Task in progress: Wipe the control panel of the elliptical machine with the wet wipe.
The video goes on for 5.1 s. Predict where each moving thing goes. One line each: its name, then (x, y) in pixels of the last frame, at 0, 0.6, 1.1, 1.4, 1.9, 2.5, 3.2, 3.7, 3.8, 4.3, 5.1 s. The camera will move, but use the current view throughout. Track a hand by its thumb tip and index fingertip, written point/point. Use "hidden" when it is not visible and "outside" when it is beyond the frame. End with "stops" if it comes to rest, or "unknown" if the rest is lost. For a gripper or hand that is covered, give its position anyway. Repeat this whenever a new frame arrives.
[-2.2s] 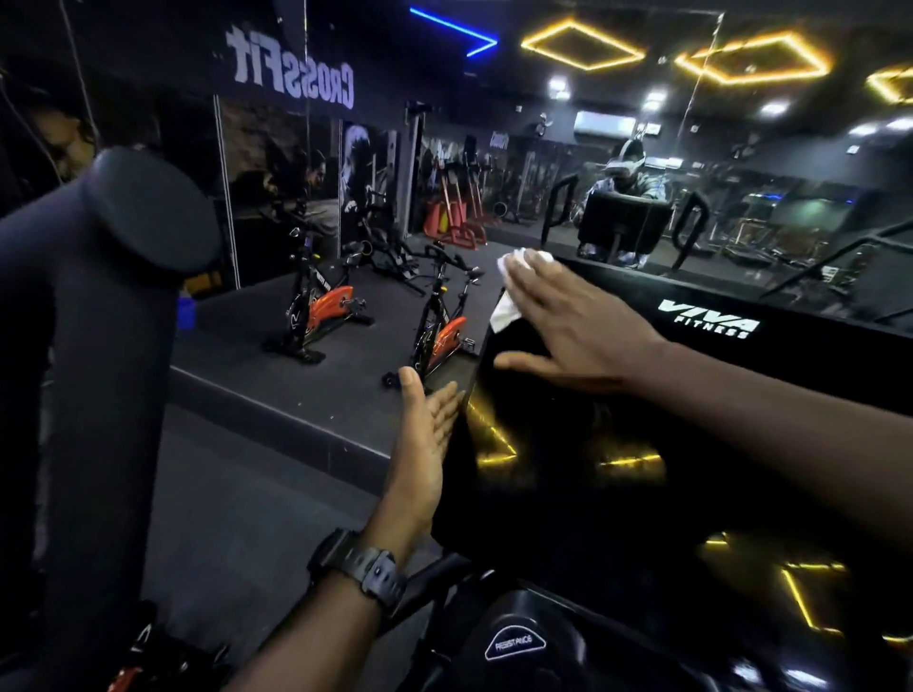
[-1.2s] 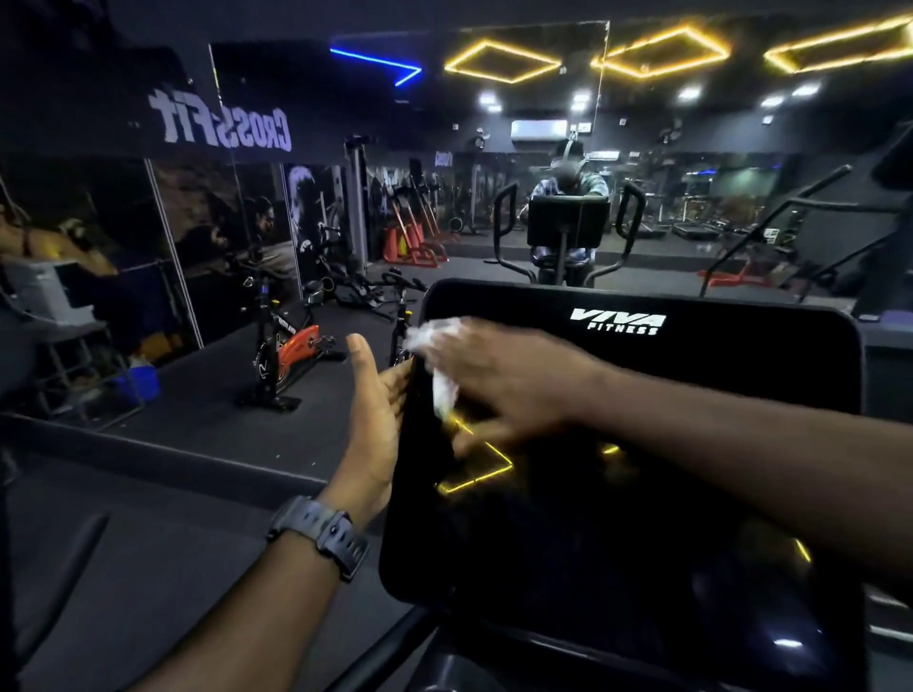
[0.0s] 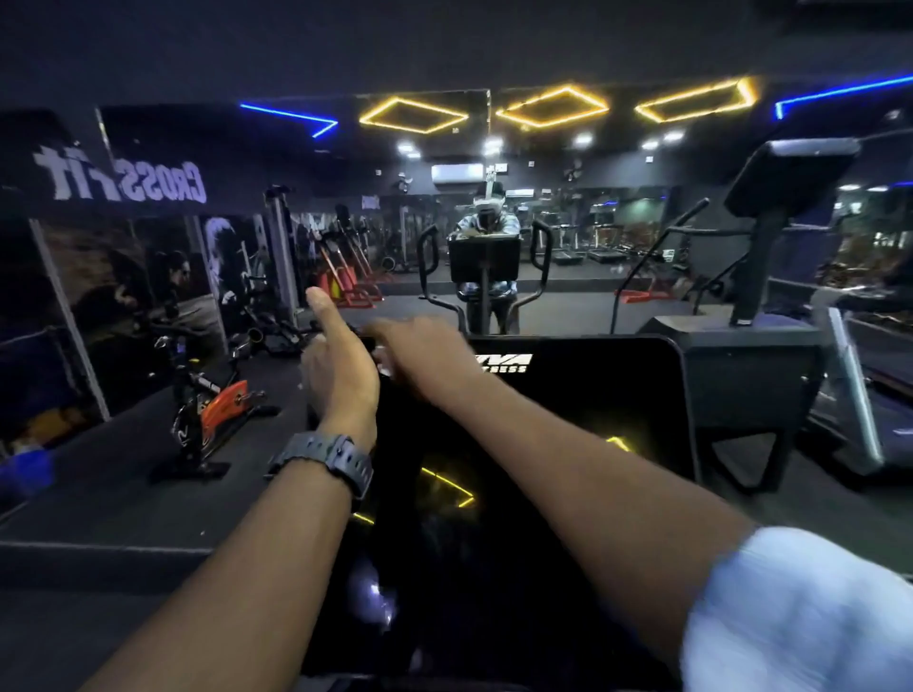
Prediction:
white wet wipe: (382, 357) hidden hidden hidden outside outside (671, 567) (636, 463) (525, 569) (510, 586) (423, 551)
left hand: (304, 291)/(365, 347) (480, 348)/(461, 325) (501, 369)/(484, 330) (507, 368)/(486, 331) (509, 366)/(484, 333) (511, 359)/(488, 340) (511, 352)/(489, 333) (510, 356)/(490, 334) (505, 355)/(489, 335) (493, 353)/(483, 338) (400, 342)/(396, 374)
right hand: (381, 350)/(372, 324) (486, 354)/(478, 324) (548, 350)/(545, 332) (630, 334)/(622, 334) (705, 678)/(687, 640) (703, 642)/(666, 620) (640, 653)/(649, 558) (571, 555)/(610, 467) (532, 689)/(524, 578) outside/(498, 582) (450, 679)/(428, 551)

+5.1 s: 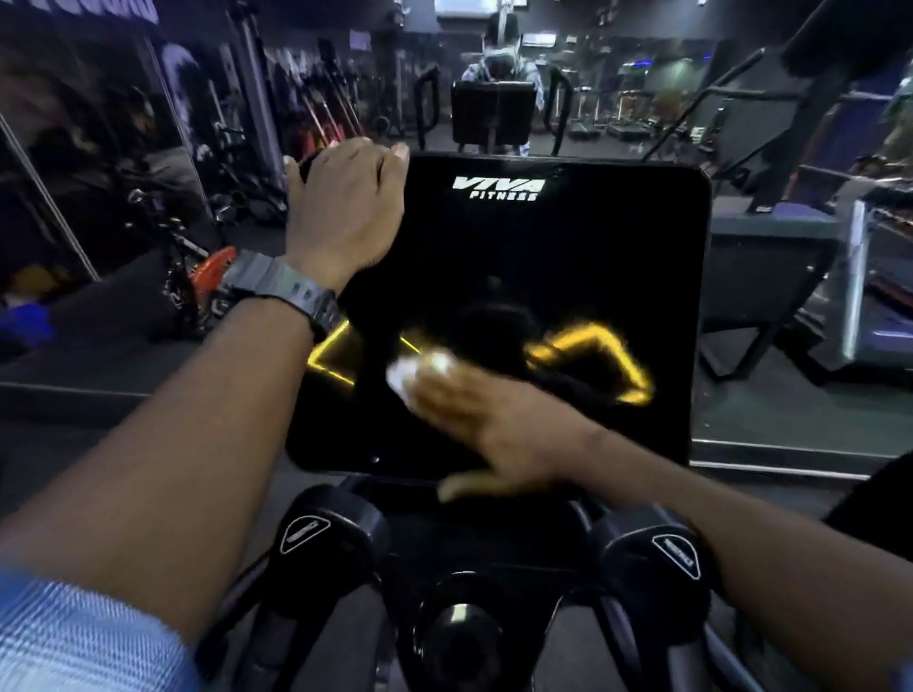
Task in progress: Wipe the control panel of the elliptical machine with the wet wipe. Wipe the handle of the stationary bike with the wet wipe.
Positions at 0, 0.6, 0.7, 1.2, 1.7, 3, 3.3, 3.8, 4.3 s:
white wet wipe: (417, 374) (428, 425) (422, 258) (359, 176) (490, 185) (570, 434) (527, 270) outside outside
left hand: (395, 149)/(391, 191) (356, 282)/(348, 246) (349, 293)/(346, 256) (308, 345)/(295, 272) (370, 348)/(369, 274) (458, 388)/(463, 312) (394, 354)/(391, 263) outside outside
right hand: (438, 475)/(422, 375) (488, 505)/(425, 428) (445, 352)/(420, 270) (351, 275)/(347, 183) (446, 298)/(473, 198) (588, 456)/(565, 454) (530, 260)/(537, 208) outside outside

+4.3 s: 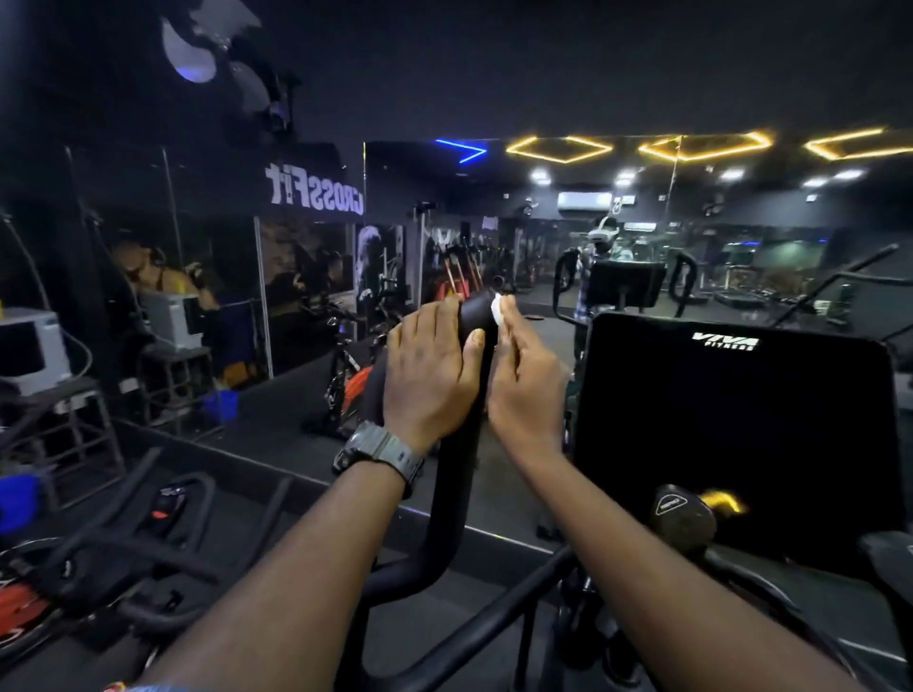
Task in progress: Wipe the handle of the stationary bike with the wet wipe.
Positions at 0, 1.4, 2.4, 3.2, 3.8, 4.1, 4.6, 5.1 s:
white wet wipe: (496, 308) (479, 306) (453, 401) (452, 416) (430, 488) (428, 452) (426, 553) (400, 579)
left hand: (476, 331)/(456, 305) (456, 320)/(461, 310) (446, 322)/(459, 297) (440, 418)/(452, 398) (424, 415)/(453, 412) (424, 429)/(451, 430) (407, 501)/(436, 503) (366, 546)/(397, 536)
right hand: (507, 328)/(503, 301) (481, 333)/(490, 286) (469, 420)/(455, 410) (482, 438)/(466, 427) (444, 450)/(432, 462) (458, 428)/(424, 431) (458, 535)/(431, 533) (405, 579)/(408, 566)

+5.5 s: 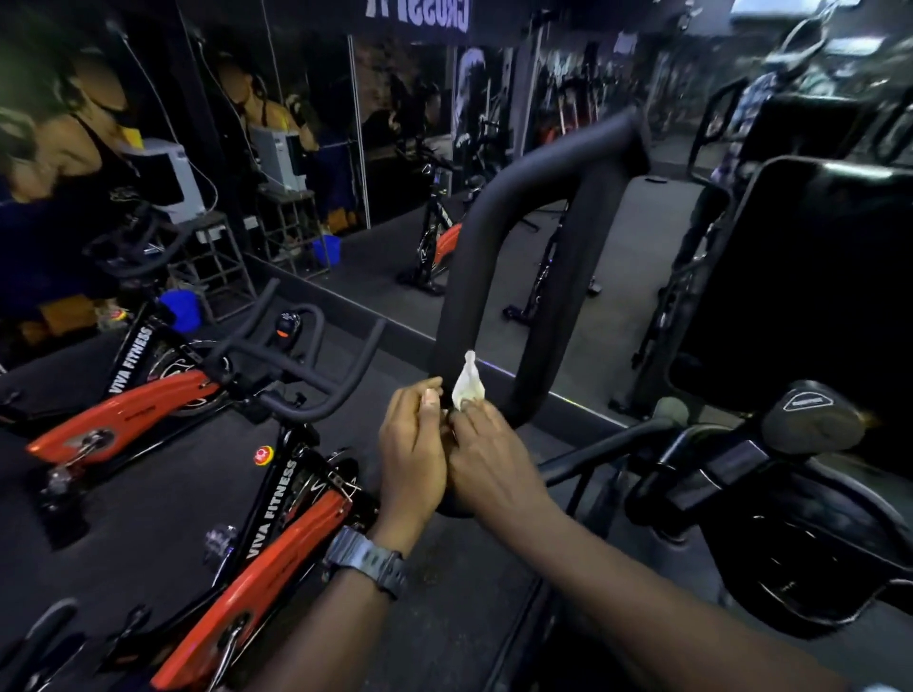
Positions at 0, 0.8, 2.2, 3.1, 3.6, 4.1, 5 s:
white wet wipe: (468, 385) (457, 397) (463, 357) (434, 351) (407, 350) (419, 330) (518, 182)
left hand: (427, 391)/(445, 381) (415, 386)/(439, 375) (403, 304)/(460, 309) (376, 296)/(445, 305) (338, 307)/(407, 314) (342, 284)/(411, 285) (379, 275)/(446, 273)
right hand: (450, 442)/(450, 436) (461, 428)/(461, 422) (468, 365)/(469, 351) (448, 349)/(441, 349) (432, 328)/(441, 337) (443, 320)/(451, 323) (509, 221)/(490, 209)

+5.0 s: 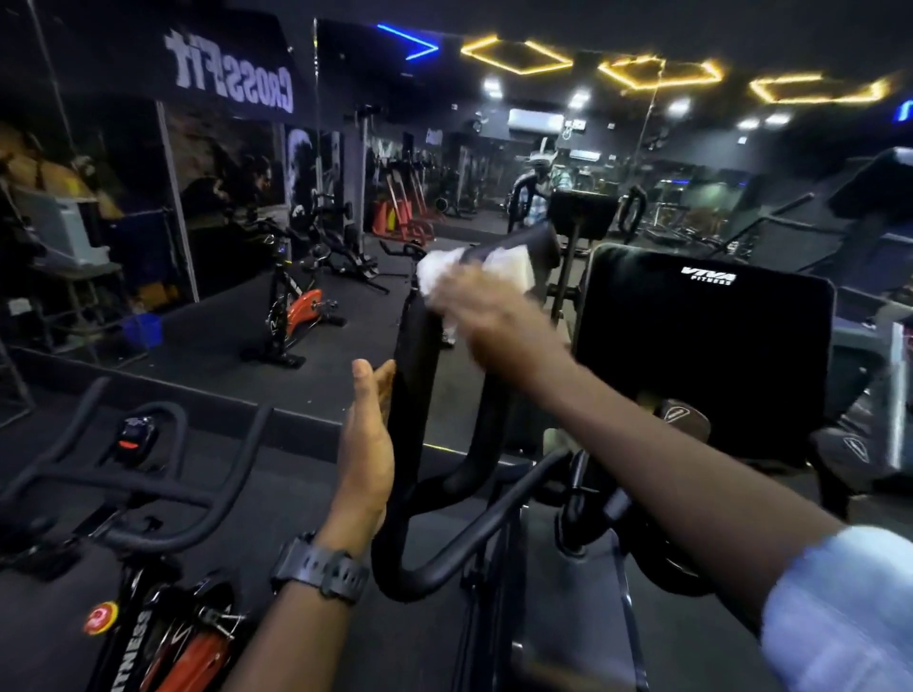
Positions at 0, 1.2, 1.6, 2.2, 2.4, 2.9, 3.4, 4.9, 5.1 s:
white wet wipe: (464, 274) (431, 357) (408, 435) (377, 547) (425, 566) (421, 558) (417, 550) hidden (370, 602)
left hand: (362, 367)/(402, 355) (346, 405)/(394, 402) (343, 441)/(388, 434) (361, 501)/(390, 490) (367, 523)/(388, 501) (363, 526)/(382, 517) (351, 559)/(382, 541) (334, 529)/(383, 525) (343, 520)/(384, 524)
right hand: (462, 306)/(439, 296) (451, 353)/(434, 336) (402, 516)/(403, 518) (395, 553)/(385, 547) (442, 581)/(428, 568) (382, 587)/(381, 572) (428, 613)/(422, 549) unknown

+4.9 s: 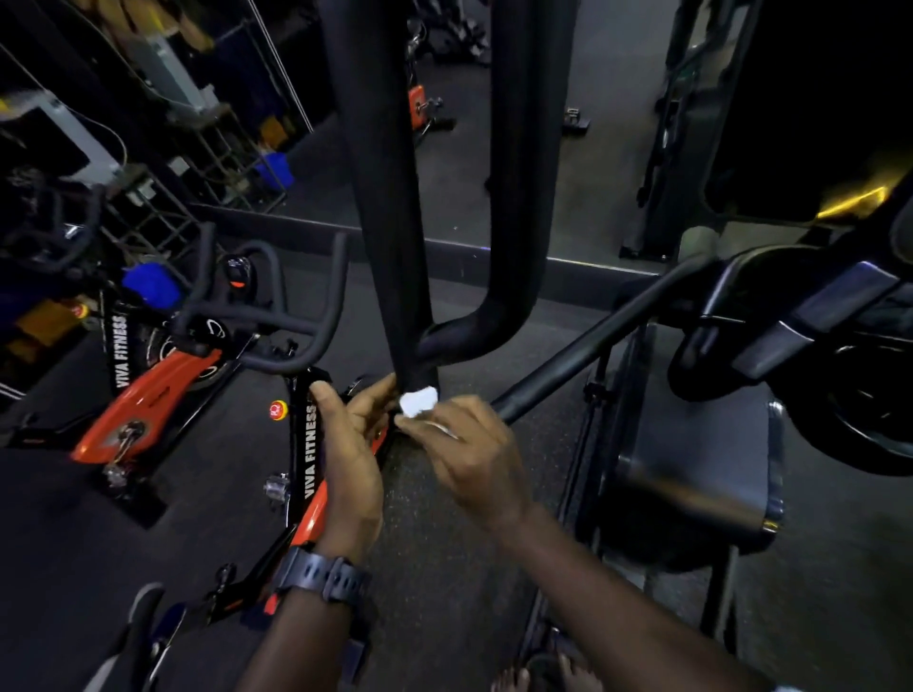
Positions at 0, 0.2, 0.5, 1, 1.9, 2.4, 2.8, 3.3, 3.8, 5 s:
white wet wipe: hidden (414, 444) (542, 356) (560, 348) (565, 338) (548, 352) (535, 365) (517, 381) (407, 428) (435, 403)
left hand: (323, 387)/(409, 373) (325, 380)/(406, 373) (445, 432)/(406, 394) (515, 464)/(499, 428) (576, 339)/(562, 369) (564, 355)/(550, 358) (547, 388)/(535, 381) (455, 459)/(473, 421) (373, 410)/(384, 390) (400, 357)/(388, 313)

